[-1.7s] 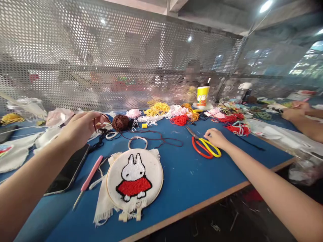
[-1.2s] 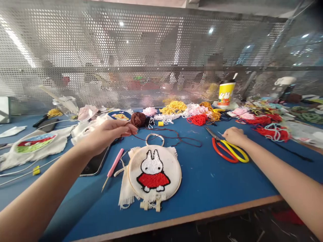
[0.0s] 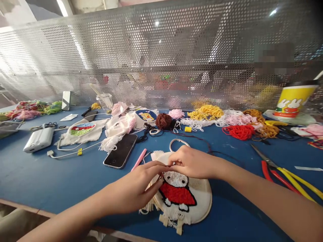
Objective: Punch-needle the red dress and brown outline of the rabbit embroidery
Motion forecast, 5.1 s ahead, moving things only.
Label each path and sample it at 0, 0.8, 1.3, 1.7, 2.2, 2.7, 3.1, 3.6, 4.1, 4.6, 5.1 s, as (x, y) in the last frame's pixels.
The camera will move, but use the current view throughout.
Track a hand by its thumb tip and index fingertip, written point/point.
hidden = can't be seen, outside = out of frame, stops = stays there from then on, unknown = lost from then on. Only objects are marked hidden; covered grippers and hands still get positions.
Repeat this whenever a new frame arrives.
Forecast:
pink punch needle: (140, 159) (145, 152) (151, 154) (180, 139) (183, 115) (181, 118) (178, 121) (181, 120) stops
brown yarn strand: (194, 139) (185, 159) (187, 158) (188, 160) (189, 157) (188, 155) (187, 155) (187, 150) stops
left hand: (162, 182)/(175, 175) (137, 164)/(145, 156) (145, 153)/(146, 153) (179, 144)/(179, 149) (184, 111)/(187, 120) (186, 126)/(178, 129) (185, 131)/(176, 133) (183, 124)/(176, 136) (183, 125)/(184, 133) (183, 125)/(187, 129) (182, 125)/(188, 128)
right hand: (170, 168)/(169, 173) (181, 141)/(189, 147) (184, 142)/(189, 150) (183, 142)/(175, 138) (184, 132)/(182, 136) (183, 133)/(182, 143) (182, 135)/(183, 138) (197, 119)/(198, 128) (196, 120)/(193, 127) (197, 120)/(194, 127) (196, 120)/(195, 129)

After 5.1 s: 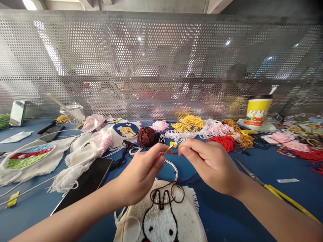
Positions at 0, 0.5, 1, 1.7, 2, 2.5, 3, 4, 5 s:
pink punch needle: (162, 155) (165, 157) (162, 157) (163, 157) (163, 157) (163, 158) (174, 160) (161, 155) (165, 162)
left hand: (164, 157)/(171, 158) (165, 161)/(172, 162) (163, 159)/(169, 162) (165, 157)/(176, 153) (166, 158)/(178, 152) (166, 157)/(177, 154) (151, 162)/(175, 155) (158, 160)/(169, 152) (167, 167)/(177, 163)
right hand: (181, 149)/(181, 159) (180, 151)/(179, 162) (181, 153)/(179, 162) (181, 151)/(180, 161) (181, 150)/(180, 162) (180, 150)/(181, 162) (184, 161)/(202, 174) (185, 154)/(184, 165) (193, 159)/(191, 170)

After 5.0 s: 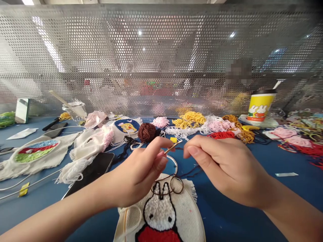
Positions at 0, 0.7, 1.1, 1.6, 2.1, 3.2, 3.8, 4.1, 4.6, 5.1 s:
pink punch needle: (164, 154) (164, 155) (173, 152) (156, 153) (163, 159) (162, 146) (164, 149) (164, 150) (166, 147) (168, 155)
left hand: (165, 158)/(175, 155) (164, 158)/(175, 154) (156, 157)/(173, 152) (156, 151)/(169, 153) (159, 163)/(169, 160) (161, 151)/(167, 147) (163, 154)/(169, 149) (163, 154)/(167, 150) (163, 153)/(166, 152) (168, 162)/(167, 162)
right hand: (191, 150)/(188, 161) (187, 149)/(187, 162) (188, 154)/(195, 171) (190, 159)/(191, 175) (172, 169)/(170, 149) (201, 145)/(195, 121) (195, 138)/(183, 139) (185, 137)/(179, 142) (185, 142)/(184, 153) (169, 154)/(172, 162)

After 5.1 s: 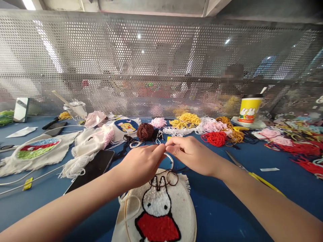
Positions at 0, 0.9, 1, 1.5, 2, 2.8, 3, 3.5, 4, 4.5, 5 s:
pink punch needle: (165, 150) (187, 158) (186, 159) (183, 162) (178, 170) (180, 171) (180, 169) (182, 175) (182, 176) (180, 174) (182, 171)
brown yarn strand: (168, 177) (170, 178) (170, 179) (168, 183) (166, 184) (164, 184) (165, 185) (164, 186) (164, 187) (165, 187) (166, 186)
left hand: (164, 155)/(163, 156) (165, 191)/(162, 189) (164, 189)/(162, 192) (148, 177)/(148, 185) (146, 176)/(140, 170) (143, 174)/(143, 174) (145, 176)/(144, 177) (144, 177)/(141, 179) (145, 179)/(142, 181) (149, 186)/(148, 179) (144, 171)/(141, 178)
right hand: (165, 148)/(168, 156) (202, 156)/(204, 168) (201, 157)/(203, 169) (198, 161)/(200, 173) (194, 168)/(196, 182) (197, 171)/(196, 184) (199, 172)/(197, 184) (199, 176)/(197, 185) (199, 177)/(198, 186) (197, 175)/(196, 183) (201, 170)/(211, 182)

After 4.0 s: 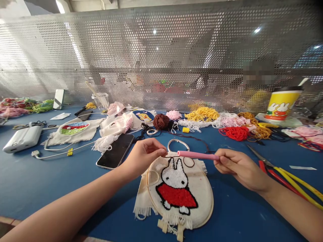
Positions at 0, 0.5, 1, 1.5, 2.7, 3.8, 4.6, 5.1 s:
pink punch needle: (200, 156) (198, 155) (200, 152) (200, 136) (182, 173) (147, 138) (154, 139) (166, 147)
brown yarn strand: (184, 160) (186, 160) (187, 160) (188, 160) (226, 158) (177, 138) (189, 147) (190, 149)
left hand: (167, 151)/(164, 152) (171, 156)/(170, 151) (166, 145)/(163, 151) (165, 145)/(161, 150) (179, 165)/(176, 161) (145, 138)/(146, 139) (149, 143)/(152, 145) (172, 152)/(161, 159)
right hand: (219, 156)/(217, 166) (216, 155)/(214, 164) (221, 150)/(231, 164) (219, 125)/(242, 136) (235, 58)/(240, 86) (253, 133)/(249, 133) (256, 130)/(259, 130) (187, 163)/(177, 142)

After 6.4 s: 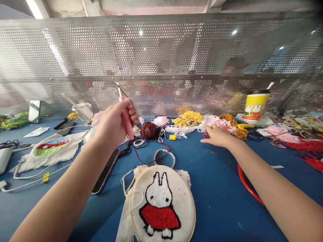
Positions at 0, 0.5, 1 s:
pink punch needle: (126, 117) (137, 118) (162, 126)
brown yarn strand: (141, 159) (146, 151) (157, 159)
left hand: (129, 101)/(128, 109) (137, 103)/(147, 103) (166, 121)/(173, 136)
right hand: (199, 139)/(199, 131) (156, 170)/(153, 156) (165, 142)/(165, 146)

